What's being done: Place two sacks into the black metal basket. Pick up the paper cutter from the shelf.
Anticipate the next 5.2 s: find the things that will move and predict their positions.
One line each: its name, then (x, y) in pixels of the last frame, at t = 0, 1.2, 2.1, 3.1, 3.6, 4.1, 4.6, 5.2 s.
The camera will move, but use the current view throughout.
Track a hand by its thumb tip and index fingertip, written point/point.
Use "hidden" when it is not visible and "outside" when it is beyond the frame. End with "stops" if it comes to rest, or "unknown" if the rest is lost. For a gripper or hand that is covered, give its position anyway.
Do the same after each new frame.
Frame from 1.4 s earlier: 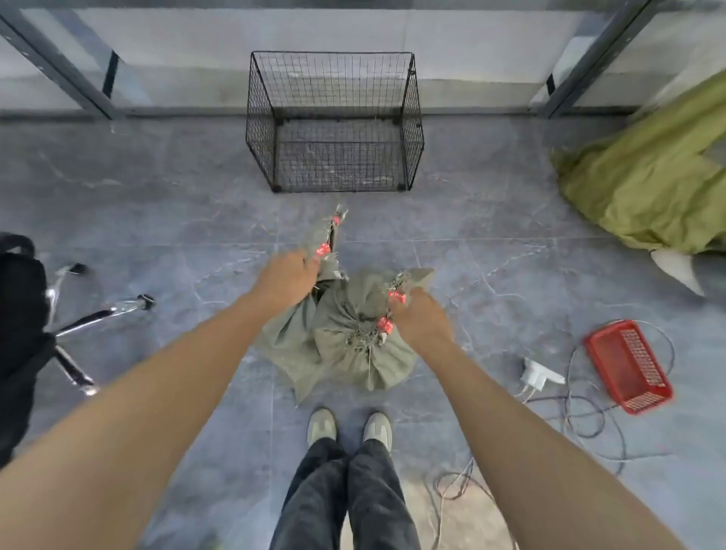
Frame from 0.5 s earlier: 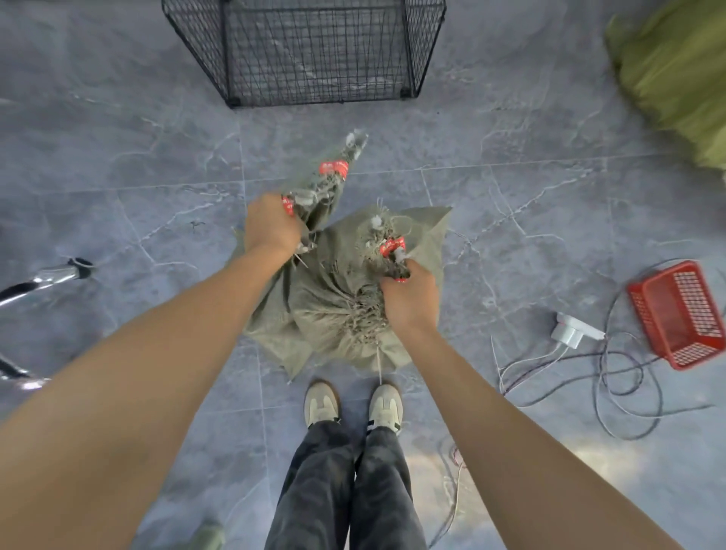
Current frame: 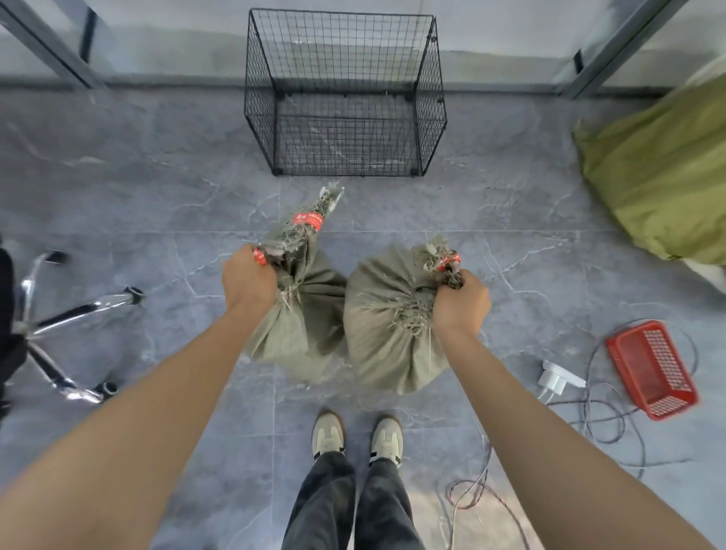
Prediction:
gray-green woven sack: (297, 312) (299, 166) (304, 147) outside outside hidden hidden hidden
gray-green woven sack: (395, 321) (406, 142) (374, 126) (424, 91) (424, 91) (424, 91) hidden hidden
left hand: (250, 266)/(258, 261) (231, 94)/(238, 108) (339, 78)/(321, 73) outside unknown
right hand: (454, 297)/(441, 289) (463, 118)/(458, 113) (389, 96)/(389, 100) outside unknown

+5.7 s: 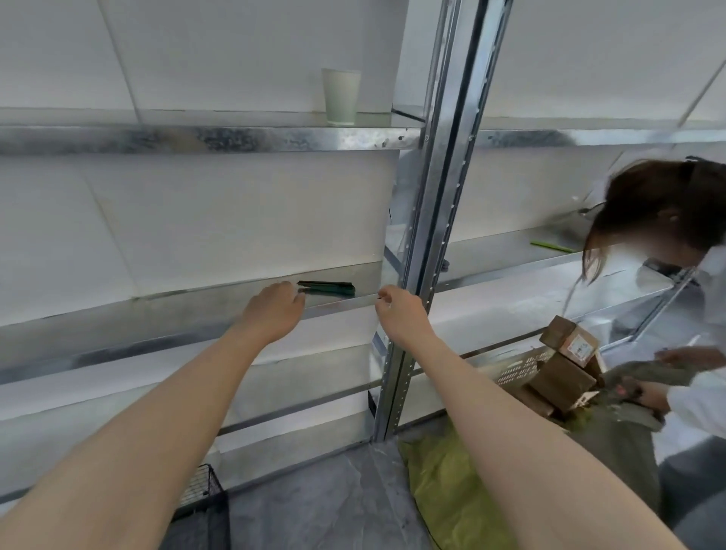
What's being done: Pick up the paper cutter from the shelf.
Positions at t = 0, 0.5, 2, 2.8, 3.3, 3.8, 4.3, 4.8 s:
green and black paper cutter: (327, 289) (327, 289) (301, 277) (281, 264) (245, 257) (165, 272) (31, 386) outside
left hand: (299, 290)/(292, 300) (293, 276)/(286, 286) (247, 276)/(240, 284) (218, 274)/(211, 282) (169, 284)/(160, 294) (72, 335)/(46, 345) outside unknown
right hand: (383, 299)/(378, 293) (361, 275)/(357, 277) (305, 288)/(303, 282) (283, 258)/(287, 272) (244, 264)/(250, 270) (173, 271)/(175, 276) (56, 378)/(57, 380) outside

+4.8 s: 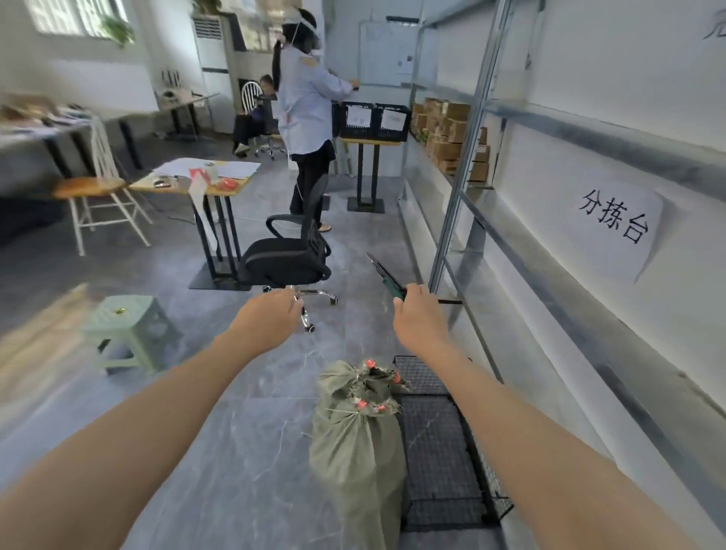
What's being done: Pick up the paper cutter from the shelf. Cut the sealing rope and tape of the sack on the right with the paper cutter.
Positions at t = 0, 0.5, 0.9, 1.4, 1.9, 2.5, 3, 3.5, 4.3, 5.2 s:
green and black paper cutter: (394, 286) (250, 265) (225, 248) (249, 212) (309, 211) (349, 255) (359, 342) (350, 406) (379, 407) (373, 405)
left hand: (295, 298)/(288, 314) (139, 275)/(136, 291) (134, 256)/(132, 270) (187, 209)/(183, 222) (257, 202)/(256, 211) (315, 236)/(312, 241) (324, 298)/(317, 299) (323, 364)/(321, 367) (362, 414)/(368, 407) (361, 414)/(368, 411)
right hand: (398, 295)/(406, 292) (255, 276)/(265, 276) (228, 256)/(237, 258) (252, 218)/(259, 218) (310, 217)/(318, 217) (342, 263)/(347, 266) (347, 347)/(356, 354) (337, 410)/(342, 417) (370, 410)/(378, 410) (368, 409)/(372, 405)

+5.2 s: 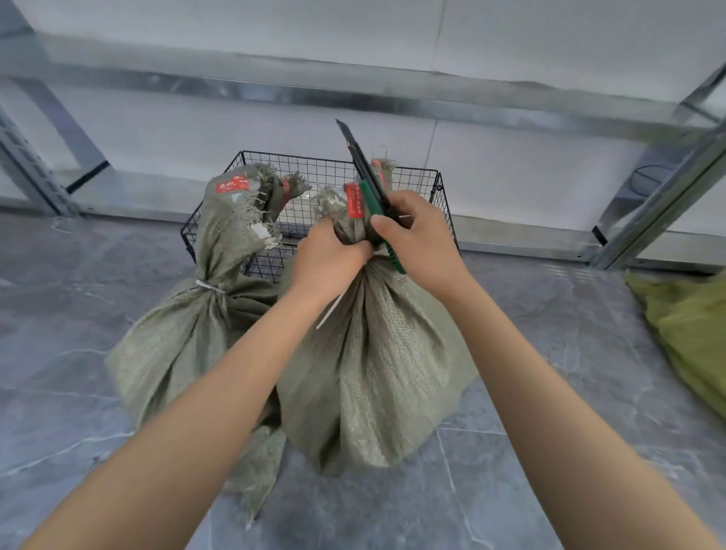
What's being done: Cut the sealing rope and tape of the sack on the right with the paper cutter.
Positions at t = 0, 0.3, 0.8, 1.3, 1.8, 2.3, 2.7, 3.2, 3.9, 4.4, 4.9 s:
gray-green woven sack: (372, 357) (364, 360) (341, 348) (332, 352) (330, 358) (325, 358) (326, 361) (329, 357) (327, 357) (340, 361) (335, 350)
green and black paper cutter: (374, 198) (389, 233) (394, 289) (391, 319) (387, 335) (386, 339) (382, 334) (371, 309) (369, 307) (362, 303) (374, 293)
white zip tie: (343, 293) (339, 279) (325, 288) (321, 292) (324, 294) (323, 297) (322, 299) (321, 279) (315, 342) hidden hidden
left hand: (377, 244)/(364, 235) (363, 248)/(357, 248) (339, 252)/(327, 257) (336, 255)/(330, 260) (339, 256)/(338, 258) (342, 257)/(340, 259) (341, 257)/(339, 266) (338, 250)/(338, 257) (348, 250)/(350, 259) (335, 252)/(335, 258) (330, 257)/(337, 273)
right hand: (374, 217)/(369, 203) (382, 252)/(394, 237) (372, 283)/(384, 283) (384, 302)/(370, 314) (375, 311)/(382, 339) (372, 315)/(382, 347) (368, 314)/(379, 342) (356, 309)/(366, 328) (353, 300)/(364, 307) (347, 292)/(362, 309) (358, 283)/(370, 298)

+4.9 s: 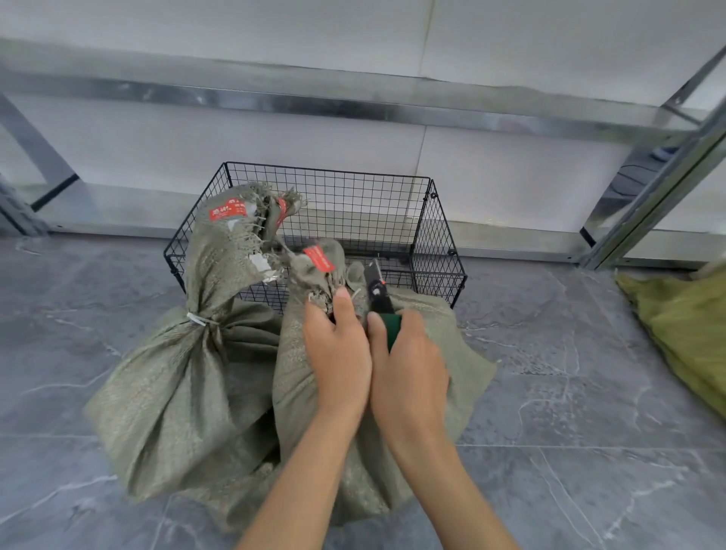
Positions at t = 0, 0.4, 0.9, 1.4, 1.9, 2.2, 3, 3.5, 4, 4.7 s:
gray-green woven sack: (365, 408) (370, 407) (380, 395) (388, 409) (398, 411) (402, 412) (472, 402) (502, 397) (522, 383) (512, 373)
green and black paper cutter: (387, 321) (396, 317) (413, 339) (418, 303) (421, 303) (454, 312) (606, 349) (709, 459) (649, 525) (633, 516)
white zip tie: hidden hidden hidden (375, 335) (390, 323) (418, 322) (581, 306) (700, 426) (653, 474) (603, 524)
left hand: (337, 283)/(346, 301) (354, 272)/(356, 296) (357, 262)/(351, 259) (393, 277)/(390, 269) (400, 278)/(399, 273) (397, 276)/(394, 268) (539, 307)/(538, 311) (645, 374)/(629, 390) (672, 391)/(662, 394) (633, 352)/(610, 358)
right hand: (369, 311)/(383, 325) (380, 303)/(389, 316) (392, 327)/(407, 345) (389, 297)/(387, 306) (392, 304)/(397, 316) (415, 302)/(415, 307) (578, 321)/(581, 330) (690, 429)/(689, 425) (641, 505)/(636, 501) (617, 493)/(618, 500)

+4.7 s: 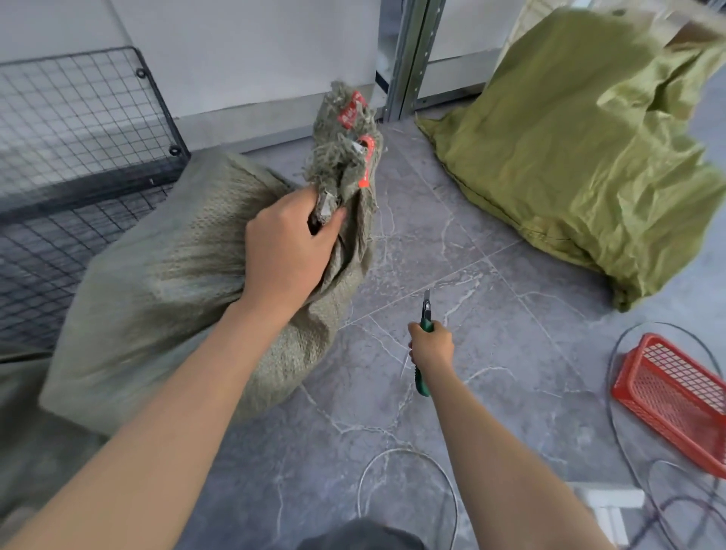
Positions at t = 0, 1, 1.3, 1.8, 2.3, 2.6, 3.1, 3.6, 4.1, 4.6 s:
gray-green woven sack: (204, 289) (80, 336) outside outside outside outside outside outside outside outside
green and black paper cutter: (425, 340) (136, 165) outside outside outside outside outside outside outside outside
left hand: (336, 206)/(317, 222) (8, 108)/outside outside outside outside outside outside outside outside outside
right hand: (413, 327)/(413, 333) (62, 105)/(62, 128) outside outside outside outside outside outside outside outside

